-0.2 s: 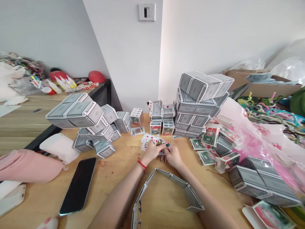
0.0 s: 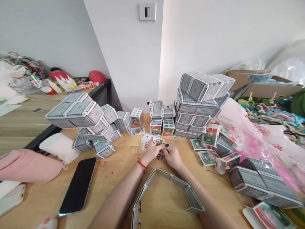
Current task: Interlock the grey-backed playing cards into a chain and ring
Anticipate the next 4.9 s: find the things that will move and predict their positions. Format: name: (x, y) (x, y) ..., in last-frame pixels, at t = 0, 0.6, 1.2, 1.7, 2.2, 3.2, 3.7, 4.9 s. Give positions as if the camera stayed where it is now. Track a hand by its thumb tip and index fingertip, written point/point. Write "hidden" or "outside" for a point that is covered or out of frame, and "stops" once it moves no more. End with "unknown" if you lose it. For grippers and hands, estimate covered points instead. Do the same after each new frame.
left hand: (168, 145)/(164, 150) (166, 140)/(166, 145) (164, 139)/(167, 143) (165, 141)/(168, 142) (165, 141)/(167, 143) (165, 141)/(166, 144) (161, 139)/(163, 137) (162, 142)/(162, 140)
right hand: (161, 149)/(161, 157) (162, 146)/(160, 153) (162, 148)/(161, 154) (160, 147)/(160, 160) (161, 149)/(158, 161) (161, 148)/(162, 157) (166, 143)/(166, 149) (170, 142)/(168, 140)

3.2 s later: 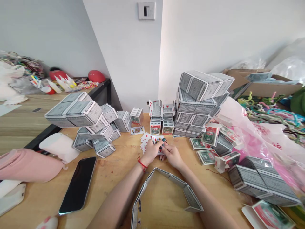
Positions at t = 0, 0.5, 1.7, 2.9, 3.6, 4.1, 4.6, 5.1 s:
left hand: (164, 140)/(165, 143) (161, 138)/(162, 136) (161, 141)/(162, 139) (160, 143)/(163, 142) (159, 141)/(162, 142) (160, 141)/(164, 140) (162, 142)/(164, 143) (165, 142)/(166, 144)
right hand: (161, 147)/(162, 156) (166, 143)/(165, 149) (169, 142)/(168, 140) (169, 143)/(168, 141) (169, 144)/(168, 142) (167, 142)/(165, 145) (166, 144)/(162, 146) (165, 145)/(162, 149)

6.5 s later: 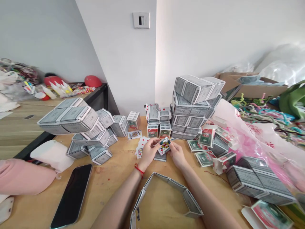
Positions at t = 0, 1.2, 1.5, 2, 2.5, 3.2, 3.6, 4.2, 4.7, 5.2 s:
grey-backed face card: (164, 146) (159, 149) (160, 150) (162, 147) (161, 148) stops
left hand: (161, 144)/(161, 141) (155, 141)/(158, 140) (158, 143)/(161, 142) (159, 144)/(161, 143) (156, 145)/(160, 143) (155, 146)/(159, 147) (159, 147)/(158, 149) (154, 142)/(157, 144) (162, 145)/(162, 148) (159, 144)/(159, 150)
right hand: (169, 143)/(165, 146) (161, 149)/(164, 148) (162, 148)/(161, 147) (166, 145)/(166, 143) (165, 147)/(165, 143) (163, 147)/(164, 147) (166, 146)/(166, 148) (164, 146)/(164, 150) (164, 146)/(164, 150) (162, 148)/(161, 151)

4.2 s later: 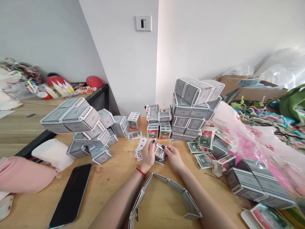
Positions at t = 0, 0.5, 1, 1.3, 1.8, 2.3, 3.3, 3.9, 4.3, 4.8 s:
grey-backed face card: (160, 152) (161, 151) (160, 151) (160, 151) (164, 143) (163, 145) (164, 145) (164, 145) (163, 149) (163, 149)
left hand: (154, 142)/(157, 145) (162, 146)/(162, 149) (159, 144)/(159, 151) (158, 142)/(160, 147) (161, 145)/(161, 149) (159, 145)/(157, 151) (158, 145)/(160, 145) (160, 147)/(164, 142) (158, 145)/(161, 143) (159, 146)/(162, 143)
right hand: (164, 147)/(164, 151) (164, 147)/(163, 151) (162, 149)/(161, 152) (162, 149)/(161, 152) (169, 144)/(168, 144) (164, 145)/(164, 148) (167, 146)/(169, 141) (166, 147)/(166, 141) (168, 145)/(167, 146) (166, 147)/(161, 146)

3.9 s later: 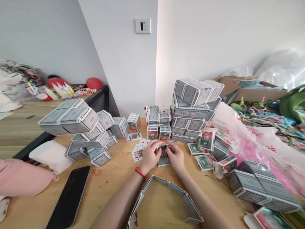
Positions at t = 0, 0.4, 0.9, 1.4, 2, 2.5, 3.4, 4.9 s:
grey-backed playing card: hidden hidden hidden hidden (158, 148) (158, 149) (165, 150) (159, 152)
left hand: (160, 149)/(164, 143) (158, 146)/(161, 144) (158, 147)/(161, 145) (157, 147)/(160, 144) (157, 151)/(162, 142) (160, 151)/(162, 146) (165, 158)/(169, 143) (161, 153)/(163, 147)
right hand: (166, 148)/(166, 143) (168, 147)/(167, 148) (166, 148)/(161, 147) (166, 147)/(167, 150) (168, 146)/(169, 151) (171, 144)/(168, 147) (171, 144)/(169, 146) (161, 150)/(163, 155)

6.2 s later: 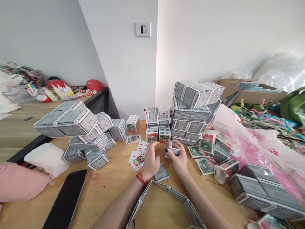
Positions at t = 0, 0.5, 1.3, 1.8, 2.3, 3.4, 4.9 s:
grey-backed face card: (173, 152) (167, 156) (165, 151) (165, 151) (164, 150) (161, 150) (161, 149)
grey-backed playing card: (173, 153) (162, 151) (163, 150) (163, 151) (163, 151) (160, 150) (160, 149)
left hand: (158, 155)/(159, 144) (160, 151)/(162, 145) (165, 159)/(164, 144) (165, 160)/(165, 146) (164, 159)/(163, 143) (159, 155)/(160, 143) (157, 154)/(160, 142)
right hand: (168, 150)/(173, 141) (160, 159)/(167, 144) (170, 151)/(168, 141) (167, 154)/(168, 141) (169, 149)/(166, 142) (164, 151)/(161, 152) (164, 155)/(162, 149)

